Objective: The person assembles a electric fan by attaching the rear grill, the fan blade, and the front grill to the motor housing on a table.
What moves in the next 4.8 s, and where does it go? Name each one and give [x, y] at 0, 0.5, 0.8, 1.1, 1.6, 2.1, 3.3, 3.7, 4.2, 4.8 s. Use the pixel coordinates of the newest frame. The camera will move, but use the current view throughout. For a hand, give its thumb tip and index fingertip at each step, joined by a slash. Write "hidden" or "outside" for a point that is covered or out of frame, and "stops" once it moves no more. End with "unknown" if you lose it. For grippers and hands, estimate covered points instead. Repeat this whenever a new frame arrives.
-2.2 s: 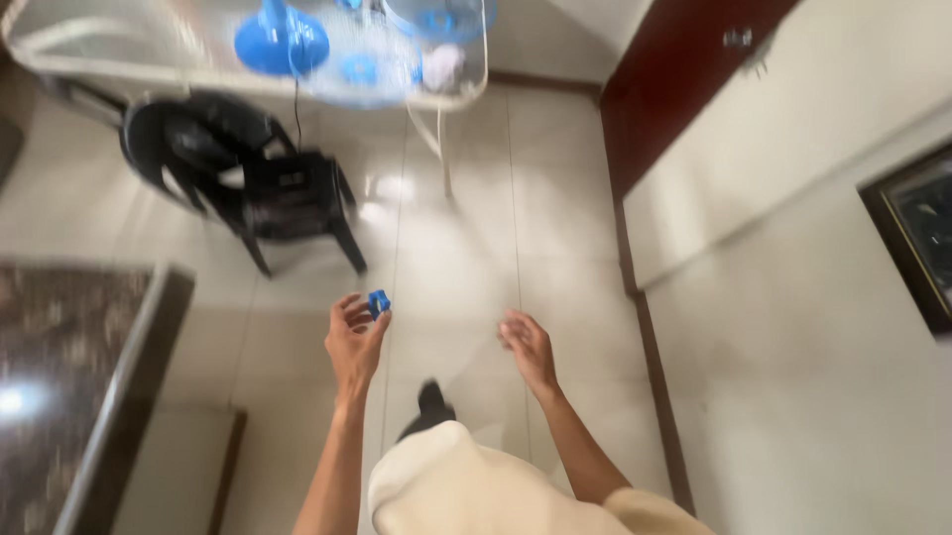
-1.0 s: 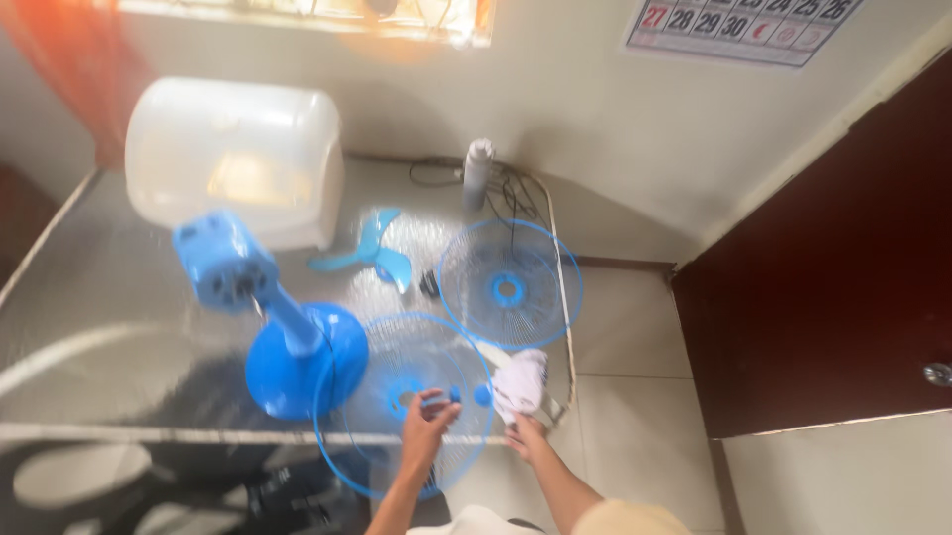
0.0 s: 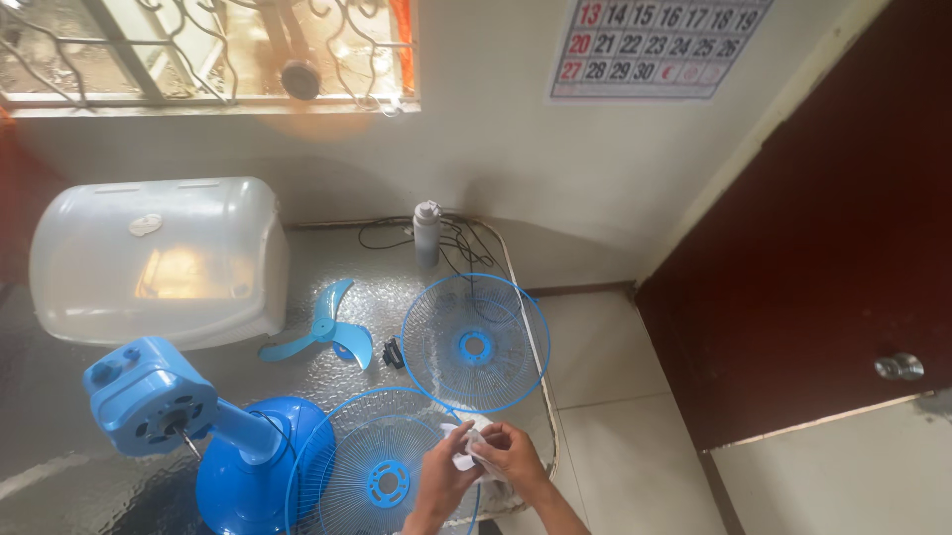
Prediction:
small blue lock nut: [446, 452] [453, 440] hidden hidden hidden hidden hidden [425, 410] [444, 412] [461, 438]
white cloth: [470, 446] [455, 470] [451, 459] [451, 460] [442, 457] [433, 452] [441, 448] [435, 453] [445, 462] [485, 455]
left hand: [487, 467]/[475, 420] [443, 440]/[450, 452] [434, 442]/[441, 432] [443, 434]/[446, 426] [436, 429]/[437, 423] [426, 424]/[423, 409] [426, 422]/[433, 410] [420, 413]/[433, 402] [443, 429]/[438, 403] [448, 441]/[462, 422]
right hand: [476, 445]/[479, 436] [455, 444]/[454, 426] [451, 425]/[455, 413] [447, 430]/[447, 417] [445, 426]/[448, 414] [434, 428]/[435, 417] [429, 429]/[433, 419] [430, 410]/[431, 418] [460, 416]/[445, 422] [497, 430]/[477, 421]

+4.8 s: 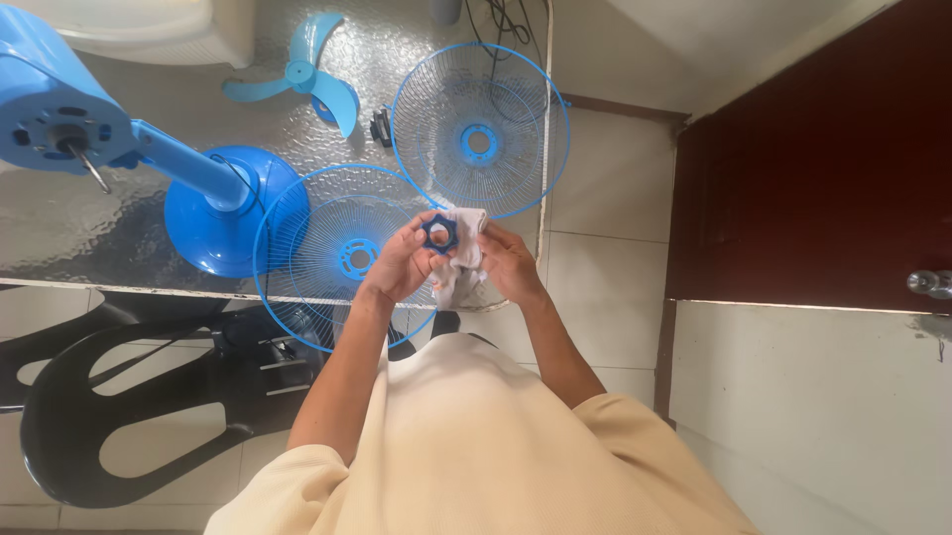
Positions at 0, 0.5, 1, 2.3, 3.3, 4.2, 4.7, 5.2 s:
small blue lock nut: [439, 233] [467, 252] [366, 242] [405, 268] [321, 207] [234, 141] [226, 127] [258, 143]
white cloth: [463, 256] [463, 268] [466, 256] [368, 283] stops
large blue rear grill: [357, 259] [357, 259] [357, 259] [329, 269] [142, 257] [8, 153] outside outside
left hand: [422, 234]/[443, 217] [477, 266]/[473, 234] [390, 250]/[361, 228] [266, 305]/[252, 307] outside outside outside outside
right hand: [482, 234]/[461, 219] [485, 236]/[471, 237] [509, 239]/[506, 238] [395, 271]/[413, 245] [306, 183]/[302, 170] [219, 110]/[214, 97] [212, 94]/[207, 82] [251, 115]/[274, 97]

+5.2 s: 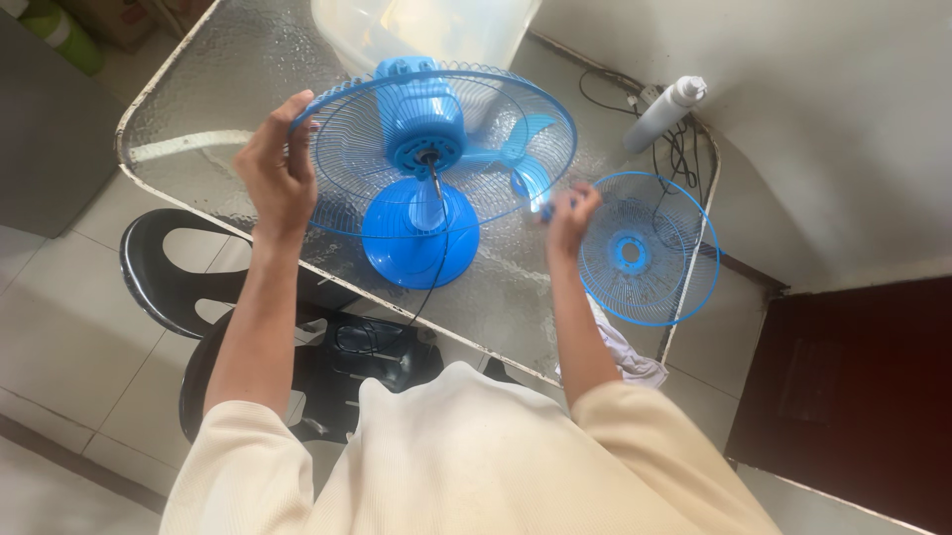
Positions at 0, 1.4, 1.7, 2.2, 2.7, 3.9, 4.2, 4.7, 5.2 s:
small blue lock nut: [547, 210] [438, 200] [433, 176] [431, 151] [432, 139] [430, 150] [429, 150] [428, 147] [424, 143]
large blue rear grill: [428, 155] [425, 142] [424, 137] [424, 130] [426, 120] [424, 127] stops
left hand: [306, 115]/[306, 94] [289, 106]/[291, 94] [291, 104]/[291, 89] [291, 103]/[292, 87] [292, 101]/[291, 81] [288, 107]/[285, 90] stops
right hand: [561, 191]/[576, 183] [429, 217]/[455, 186] [420, 190]/[450, 164] [413, 156]/[446, 134] [414, 141]/[447, 135] [411, 173]/[436, 176] [412, 176]/[436, 184] [406, 165]/[449, 154] [411, 151]/[434, 167]

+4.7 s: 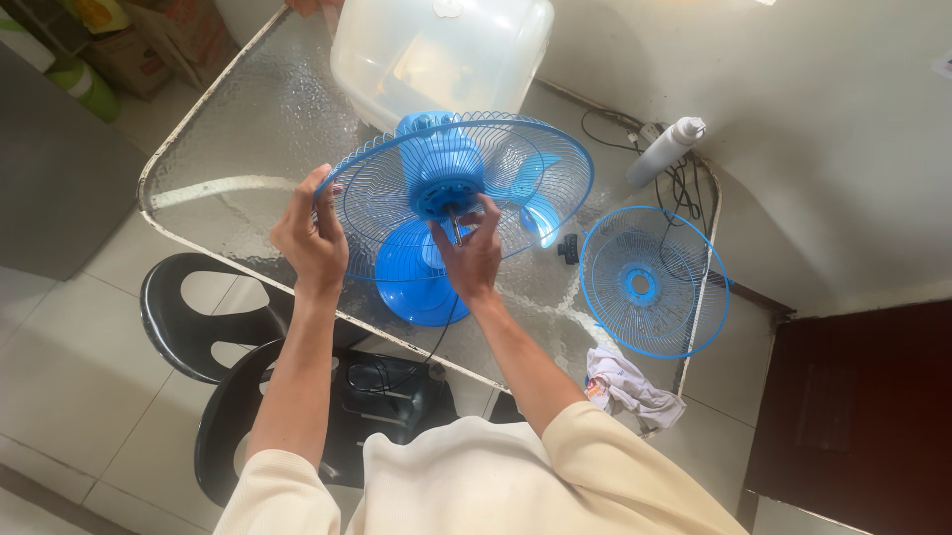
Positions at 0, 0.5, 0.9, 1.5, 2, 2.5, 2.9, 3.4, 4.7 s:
large blue rear grill: [451, 195] [447, 192] [448, 191] [454, 189] [450, 193] [461, 194] [456, 199] [456, 201] [463, 217]
left hand: [325, 183]/[324, 169] [324, 182]/[323, 168] [324, 183]/[322, 169] [342, 189]/[336, 173] [295, 149]/[352, 158] [423, 140]/[391, 111] [411, 144]/[396, 136] [406, 151]/[389, 142] [411, 152]/[393, 144]
right hand: [431, 223]/[470, 210] [434, 208]/[455, 221] [429, 210]/[465, 204] [447, 195]/[441, 217] [444, 198]/[460, 211] [468, 195]/[463, 205] [446, 221]/[474, 188] [445, 217]/[463, 209] [450, 217]/[469, 202]

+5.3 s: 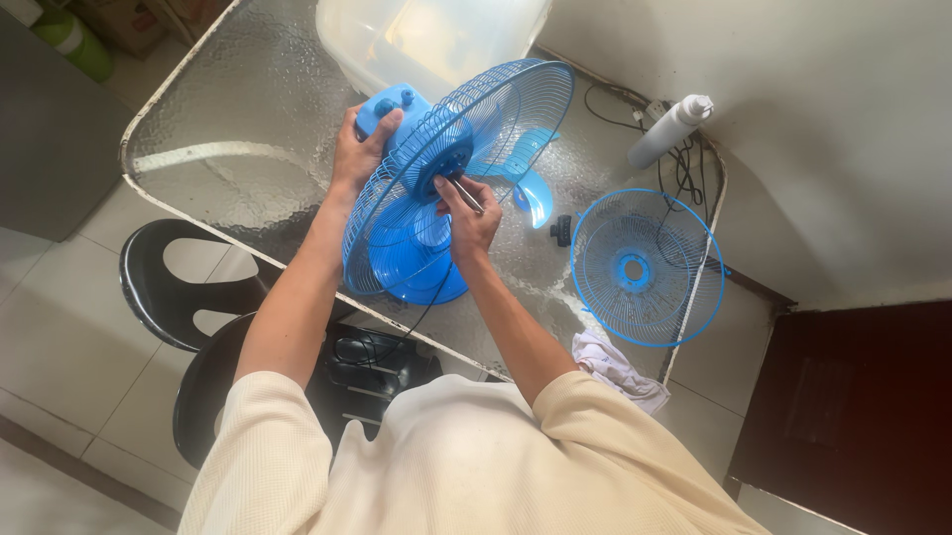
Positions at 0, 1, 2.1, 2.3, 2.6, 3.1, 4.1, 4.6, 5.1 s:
light blue fan blade: [518, 171] [518, 171] [518, 171] [518, 171] [518, 171] [528, 166] [677, 303] [599, 291] [622, 328]
blue fan motor and stand: [418, 156] [432, 173] stops
left hand: [398, 115]/[382, 105] [298, 280]/[306, 280] [592, 258]/[576, 251] [575, 232]/[560, 242] [557, 205]/[543, 204] [556, 208]/[540, 202] [608, 358]/[615, 341] [527, 365]/[515, 332] [585, 365]/[600, 329]
right hand: [441, 181]/[455, 179] [611, 318]/[610, 317] [684, 343]/[684, 335] [685, 345]/[686, 337] [687, 344]/[685, 341] [694, 354]/[680, 354] [669, 321]/[712, 285] [603, 331]/[631, 275] [598, 370]/[651, 313]

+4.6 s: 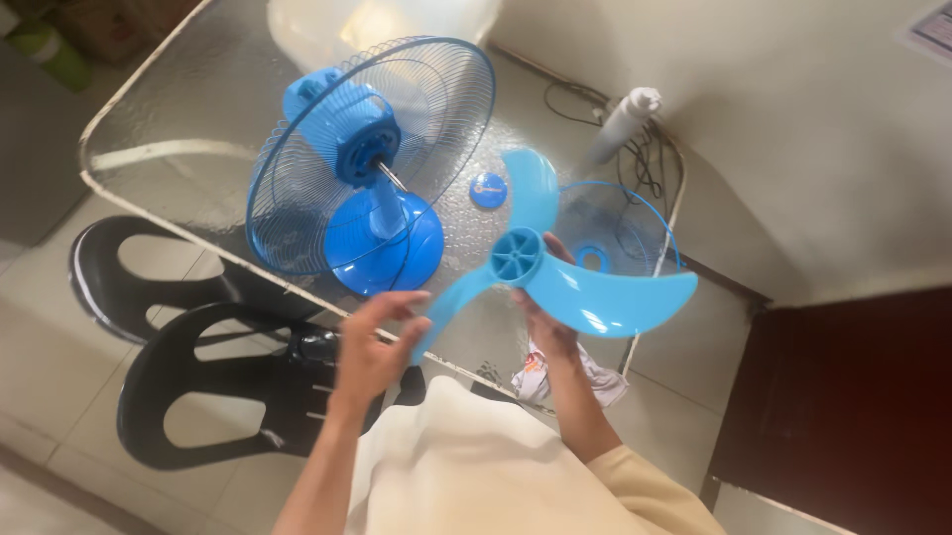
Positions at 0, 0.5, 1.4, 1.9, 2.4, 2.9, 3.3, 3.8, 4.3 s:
light blue fan blade: [516, 257] [521, 284] [432, 198] [432, 192] [426, 187] [414, 180] stops
left hand: [436, 326]/[425, 294] [475, 316]/[482, 276] [388, 192]/[392, 185] [405, 175]/[409, 182] [403, 169]/[409, 170] [398, 174]/[406, 173] [401, 174]/[407, 175] [398, 171]/[408, 174] [385, 184]/[396, 182]
right hand: [517, 294]/[548, 241] [505, 328]/[555, 271] [415, 226]/[450, 199] [415, 220]/[450, 191] [415, 216]/[442, 174] [399, 204]/[422, 163] stops

